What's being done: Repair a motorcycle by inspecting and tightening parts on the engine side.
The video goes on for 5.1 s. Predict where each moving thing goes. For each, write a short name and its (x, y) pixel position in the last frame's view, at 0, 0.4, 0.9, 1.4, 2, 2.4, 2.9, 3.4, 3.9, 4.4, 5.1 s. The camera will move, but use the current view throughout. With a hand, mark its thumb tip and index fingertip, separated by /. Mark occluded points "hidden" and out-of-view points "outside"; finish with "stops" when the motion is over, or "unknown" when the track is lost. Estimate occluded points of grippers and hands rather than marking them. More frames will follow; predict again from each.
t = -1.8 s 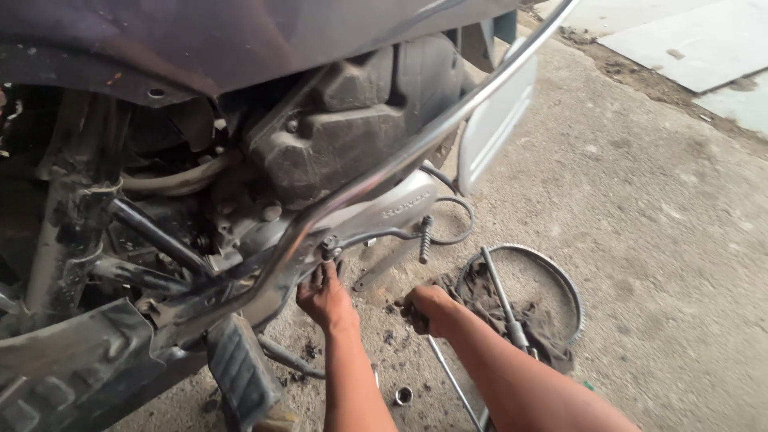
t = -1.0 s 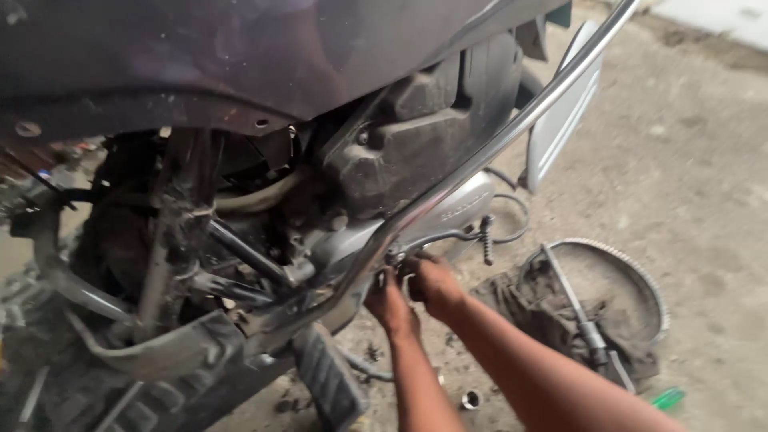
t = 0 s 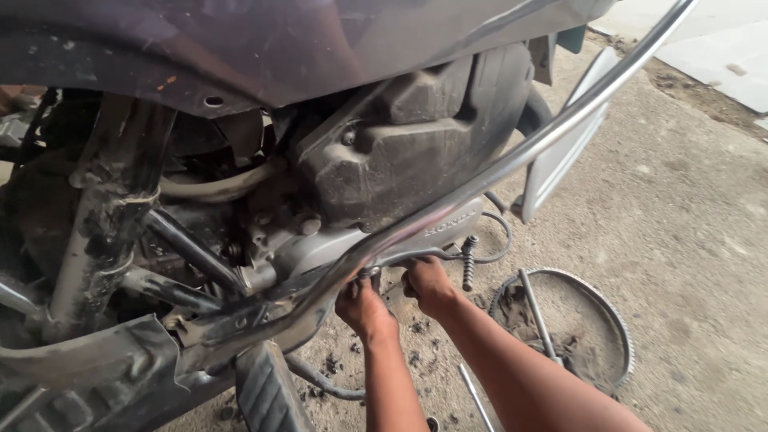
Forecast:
left hand: (361, 266)/(353, 263) (353, 267)/(350, 265) (348, 260)/(334, 273) (362, 270)/(356, 266) (358, 269)/(352, 268) (354, 273)/(345, 266) (355, 269)/(345, 271) (350, 273)/(348, 269) (358, 267)/(339, 268) (355, 266)/(332, 264) (357, 255)/(335, 252)
right hand: (399, 256)/(392, 262) (403, 250)/(402, 257) (402, 254)/(404, 255) (405, 250)/(400, 260) (423, 281)/(419, 285) (447, 329)/(446, 325) (399, 286)/(402, 295) (413, 307)/(410, 304) (411, 285)/(403, 288) (395, 275)/(395, 265) (406, 267)/(399, 258)

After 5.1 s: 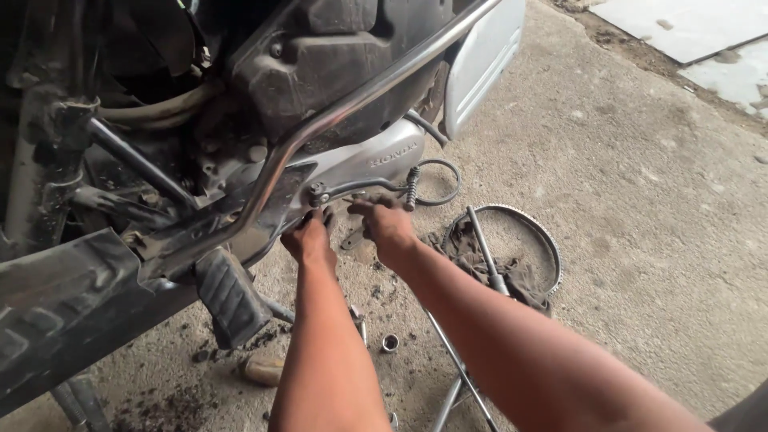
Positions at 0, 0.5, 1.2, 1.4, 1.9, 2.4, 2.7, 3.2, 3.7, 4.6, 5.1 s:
thin brake cable with threaded metal end: hidden hidden hidden hidden hidden hidden hidden hidden hidden (320, 210) (296, 205)
left hand: (319, 205)/(299, 204) (318, 209)/(297, 210) (320, 210)/(298, 213) (316, 207)/(301, 207) (313, 212)/(293, 215) (310, 210)/(297, 210) (305, 210)/(294, 209) (321, 211)/(292, 210) (324, 208)/(300, 204) (313, 205)/(305, 217) (298, 197)/(298, 198)
right hand: (364, 207)/(357, 200) (341, 219)/(337, 209) (352, 205)/(347, 208) (337, 208)/(333, 209) (327, 210)/(329, 212) (344, 205)/(343, 208) (334, 210)/(331, 209) (339, 200)/(338, 200) (343, 199)/(340, 202) (385, 236)/(380, 229) (434, 245)/(424, 230)

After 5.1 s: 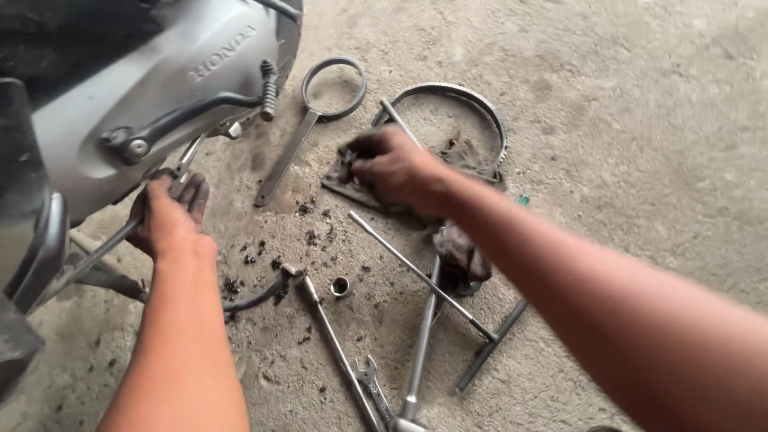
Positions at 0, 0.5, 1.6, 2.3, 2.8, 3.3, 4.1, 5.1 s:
thin brake cable with threaded metal end: (168, 186) (162, 184) (206, 192) (206, 195) (207, 199) (209, 204) (214, 206) (204, 204)
left hand: (164, 176)/(167, 176) (156, 170)/(165, 172) (202, 183)/(190, 181) (194, 179)/(190, 189) (199, 180)/(210, 180) (201, 181)/(210, 181) (210, 187)/(212, 191) (199, 179)/(206, 178)
right hand: (353, 173)/(336, 159) (358, 157)/(348, 138) (218, 174)/(216, 173) (247, 183)/(240, 171) (264, 140)/(255, 151) (262, 144)/(261, 154) (254, 141)/(256, 150) (258, 141)/(263, 151)

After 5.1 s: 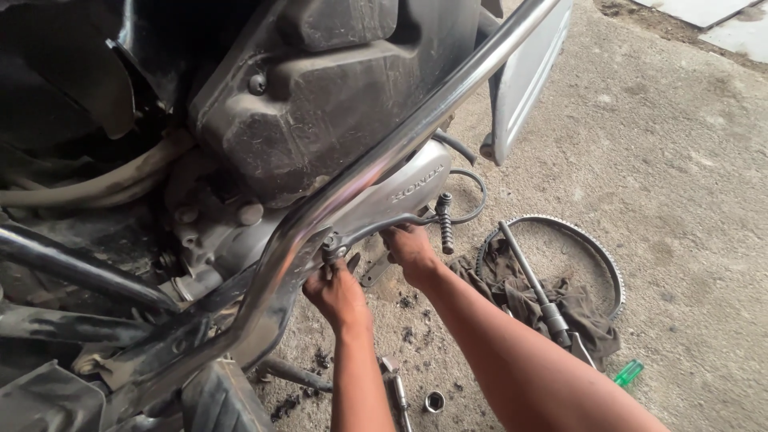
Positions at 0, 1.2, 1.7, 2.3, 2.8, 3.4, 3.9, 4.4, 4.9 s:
thin brake cable with threaded metal end: (329, 274) (328, 273) (333, 277) (319, 283) (320, 285) (322, 281) (326, 279) (331, 287) (325, 292)
left hand: (333, 252)/(334, 249) (330, 263)/(335, 260) (333, 260)/(332, 269) (329, 264)/(339, 273) (319, 260)/(321, 253) (322, 260)/(327, 255) (330, 260)/(327, 249) (334, 271)/(327, 261) (328, 270)/(330, 270)
right hand: (379, 221)/(381, 231) (384, 226)/(380, 227) (385, 225)/(382, 227) (412, 179)/(392, 181) (391, 220)/(392, 224) (386, 211)/(373, 211) (369, 213)/(356, 217) (387, 218)/(360, 225) (359, 285)/(351, 265)

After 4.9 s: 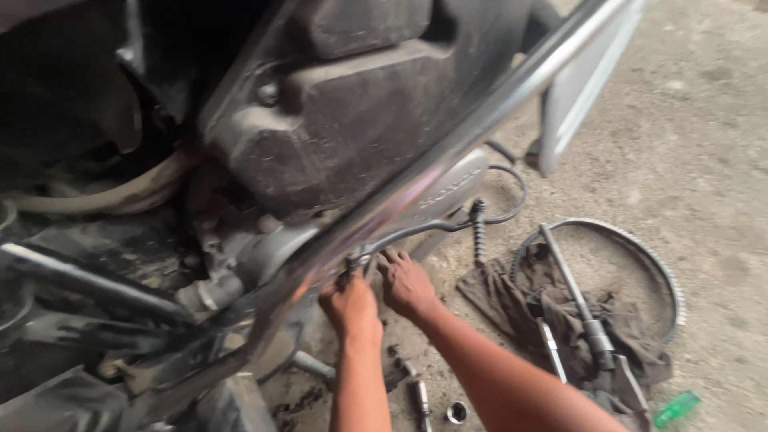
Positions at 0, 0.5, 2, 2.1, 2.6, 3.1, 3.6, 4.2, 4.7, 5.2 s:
thin brake cable with threaded metal end: (349, 282) (357, 276) (352, 261) (356, 258) (356, 257) (356, 259) (360, 267) (347, 262) (353, 267) (357, 266)
left hand: (354, 260)/(356, 260) (354, 259)/(350, 253) (333, 252)/(330, 243) (333, 251)/(325, 244) (341, 252)/(336, 244) (349, 253)/(345, 251) (361, 267)/(348, 245) (342, 254)/(339, 249) (358, 265)/(339, 257) (347, 255)/(331, 257)
right hand: (385, 277)/(378, 256) (377, 257)/(378, 255) (374, 245)/(368, 247) (377, 246)/(369, 249) (376, 245)/(365, 247) (378, 234)/(374, 251) (377, 234)/(370, 249) (378, 240)/(367, 252) (382, 240)/(378, 243) (380, 240)/(383, 240)

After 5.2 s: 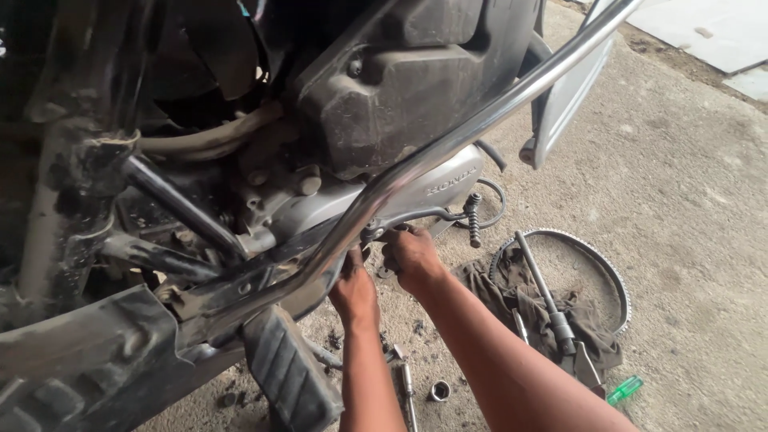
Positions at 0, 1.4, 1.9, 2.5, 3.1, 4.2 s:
thin brake cable with threaded metal end: (360, 253) (385, 241) (390, 236) (389, 233) hidden hidden
left hand: (353, 242)/(335, 247) (358, 237)/(367, 224) (388, 215)/(380, 212) (387, 219)/(381, 214) (427, 267)/(437, 288) (501, 357)/(478, 339)
right hand: (381, 231)/(384, 231) (411, 242)/(407, 227) (419, 237)/(413, 233) (423, 238)/(417, 238) (445, 301)/(440, 296) (599, 199)/(583, 198)

